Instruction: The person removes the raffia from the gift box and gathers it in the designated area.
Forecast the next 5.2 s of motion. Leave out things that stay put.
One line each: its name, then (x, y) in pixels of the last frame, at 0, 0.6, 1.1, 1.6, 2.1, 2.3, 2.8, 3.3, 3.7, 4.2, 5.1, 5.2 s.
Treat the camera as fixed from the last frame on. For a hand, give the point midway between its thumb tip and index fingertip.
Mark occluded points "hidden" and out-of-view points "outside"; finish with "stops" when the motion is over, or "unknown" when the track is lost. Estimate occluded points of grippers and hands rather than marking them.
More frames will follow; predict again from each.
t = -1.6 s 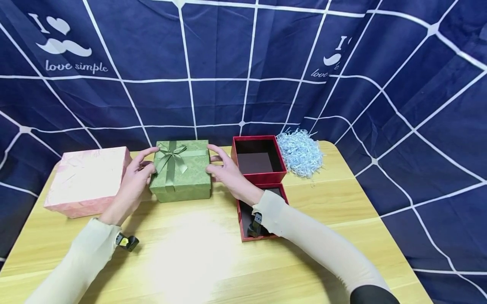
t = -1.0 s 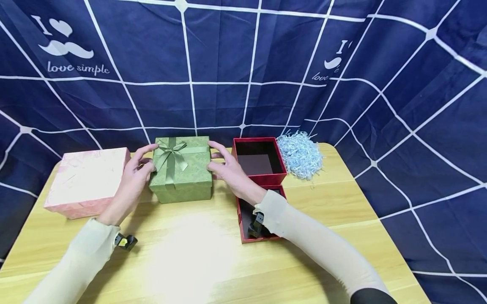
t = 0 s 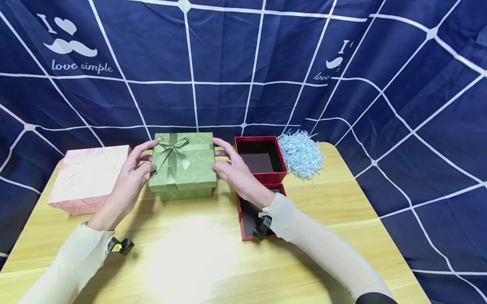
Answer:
green gift box lid with ribbon bow: (183, 160) (180, 168) (180, 175) (179, 177) (174, 176) (170, 177) (169, 179) (170, 191) (175, 201) (179, 210) (182, 224) (184, 224)
left hand: (161, 153) (157, 155) (155, 162) (151, 182) (148, 184) (148, 187) (143, 198) (139, 182) (145, 193) (151, 208) (159, 215) (160, 216)
right hand: (218, 152) (216, 157) (217, 160) (216, 168) (217, 172) (217, 173) (217, 177) (218, 180) (215, 193) (215, 202) (216, 211) (216, 211)

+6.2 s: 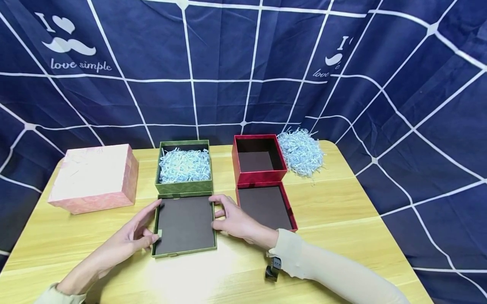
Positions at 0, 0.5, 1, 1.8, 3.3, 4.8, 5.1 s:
bunch of light blue raffia: (185, 165) (185, 165) (185, 165) (185, 165) (175, 163) (168, 163) (168, 163)
left hand: (163, 219) (161, 220) (153, 204) (158, 177) (174, 159) stops
right hand: (216, 215) (216, 215) (217, 201) (213, 165) (185, 158) (172, 166) (171, 167)

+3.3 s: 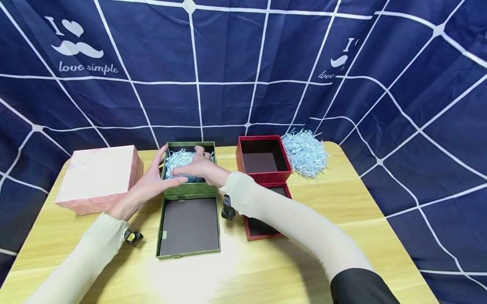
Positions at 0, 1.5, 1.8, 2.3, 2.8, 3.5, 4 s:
bunch of light blue raffia: (181, 164) (175, 165) (175, 164) (178, 165) (181, 162) (188, 154) (195, 144)
right hand: (190, 159) (177, 167) (176, 168) (182, 165) (184, 160) (192, 142) (199, 131)

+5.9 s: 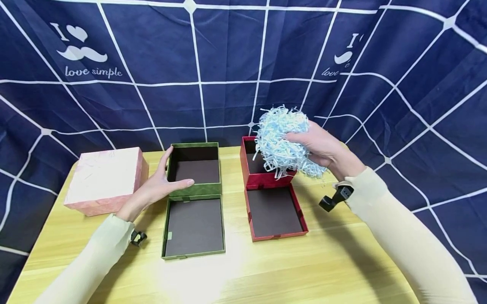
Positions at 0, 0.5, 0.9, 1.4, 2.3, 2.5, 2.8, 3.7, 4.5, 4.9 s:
bunch of light blue raffia: (282, 142) (309, 150) (320, 156) (329, 168) (322, 174) (322, 174) (324, 177) (330, 179) (333, 179) (334, 182)
right hand: (289, 130) (315, 139) (328, 146) (337, 159) (329, 163) (330, 162) (334, 167) (340, 166) (340, 164) (347, 160)

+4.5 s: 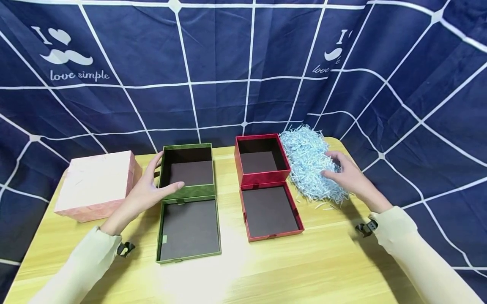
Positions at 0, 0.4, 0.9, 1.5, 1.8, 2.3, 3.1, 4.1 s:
left hand: (177, 166) (169, 166) (163, 166) (154, 168) (145, 168) (122, 169) (73, 171) (56, 175)
right hand: (334, 162) (340, 158) (345, 152) (333, 158) (324, 158) (299, 157) (256, 159) (184, 167)

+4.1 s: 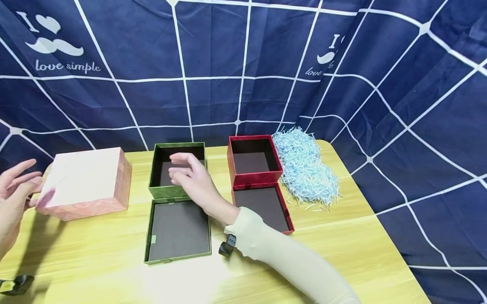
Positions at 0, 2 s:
left hand: (39, 171) (55, 174)
right hand: (176, 165) (114, 169)

